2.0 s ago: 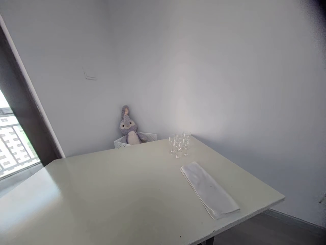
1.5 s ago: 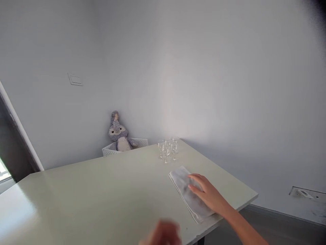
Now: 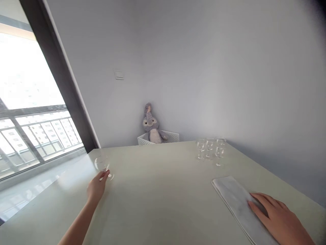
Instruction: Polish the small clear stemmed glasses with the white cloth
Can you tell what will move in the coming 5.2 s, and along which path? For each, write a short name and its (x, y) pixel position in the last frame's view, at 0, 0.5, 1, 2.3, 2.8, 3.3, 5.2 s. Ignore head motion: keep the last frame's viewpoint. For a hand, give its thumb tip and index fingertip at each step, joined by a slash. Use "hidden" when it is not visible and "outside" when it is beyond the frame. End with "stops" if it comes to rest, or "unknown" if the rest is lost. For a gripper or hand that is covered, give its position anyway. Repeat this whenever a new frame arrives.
small clear stemmed glass: (103, 167) (77, 186) stops
small clear stemmed glass: (200, 149) (200, 149) (200, 149) (119, 161) (97, 170) (91, 170) (93, 171)
small clear stemmed glass: (219, 156) (219, 156) (219, 156) (219, 156) (219, 156) (219, 156) (104, 162)
left hand: (109, 172)/(108, 172) (85, 188)/(81, 193) (143, 180)/(134, 171) (121, 165)/(122, 166) (100, 175)/(101, 179) (105, 176)/(92, 177) unknown

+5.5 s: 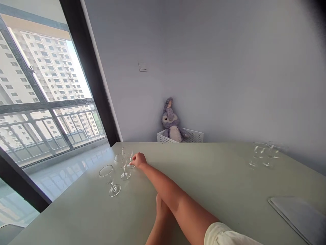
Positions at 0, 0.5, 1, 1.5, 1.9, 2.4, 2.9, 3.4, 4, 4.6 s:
small clear stemmed glass: (257, 155) (257, 155) (261, 154) (172, 141) (139, 147) (134, 149) stops
small clear stemmed glass: (271, 155) (271, 155) (271, 155) (271, 155) (271, 155) (271, 155) (271, 155) (271, 155) (229, 141) (144, 144)
right hand: (131, 166)/(132, 162) (268, 166)/(271, 174) (253, 159)/(254, 160) (167, 147)/(169, 150) (138, 151)/(138, 154) (133, 155)/(134, 157) (150, 163)/(147, 159) (274, 172)/(278, 173) (226, 146)/(227, 149) (142, 148)/(142, 149)

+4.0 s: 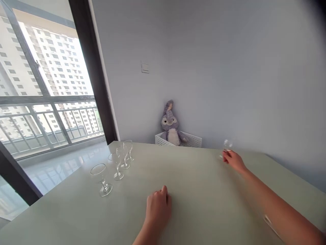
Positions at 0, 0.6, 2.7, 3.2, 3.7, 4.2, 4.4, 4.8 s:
white cloth: (271, 226) hidden hidden hidden outside (234, 197) (242, 218) (242, 226)
small clear stemmed glass: (101, 178) (101, 178) (100, 178) (97, 177) (160, 183) (222, 196) (227, 208) (228, 208)
small clear stemmed glass: (227, 148) (140, 144) (135, 145) stops
left hand: (165, 195)/(166, 199) (169, 197)/(171, 204) (106, 183)/(94, 180) (104, 183)/(103, 183) (158, 200)/(160, 194) (214, 210)/(213, 208) (212, 214)/(213, 203) (204, 206)/(219, 195)
right hand: (223, 153)/(224, 156) (138, 149)/(138, 149) unknown

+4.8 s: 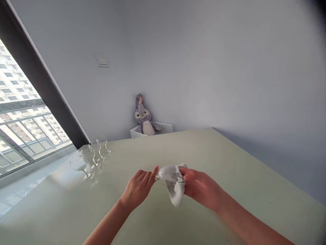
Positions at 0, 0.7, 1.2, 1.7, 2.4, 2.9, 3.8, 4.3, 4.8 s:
white cloth: (174, 182) (179, 200) (177, 190) (181, 195) (177, 192) (167, 189) (152, 185) (167, 175) (153, 176)
small clear stemmed glass: (165, 174) (166, 214) (168, 189) (168, 205) (168, 185) (152, 218) (161, 190) (161, 174) (162, 176)
left hand: (153, 179)/(160, 167) (156, 214)/(161, 229) (156, 191)/(163, 180) (161, 214)/(160, 226) (155, 192)/(162, 182) (142, 223)/(143, 236) (162, 195)/(159, 204) (156, 188)/(159, 182) (159, 194)/(160, 194)
right hand: (183, 177)/(173, 175) (187, 202)/(187, 216) (189, 199)/(179, 195) (197, 217)/(189, 223) (188, 169)/(179, 189) unknown

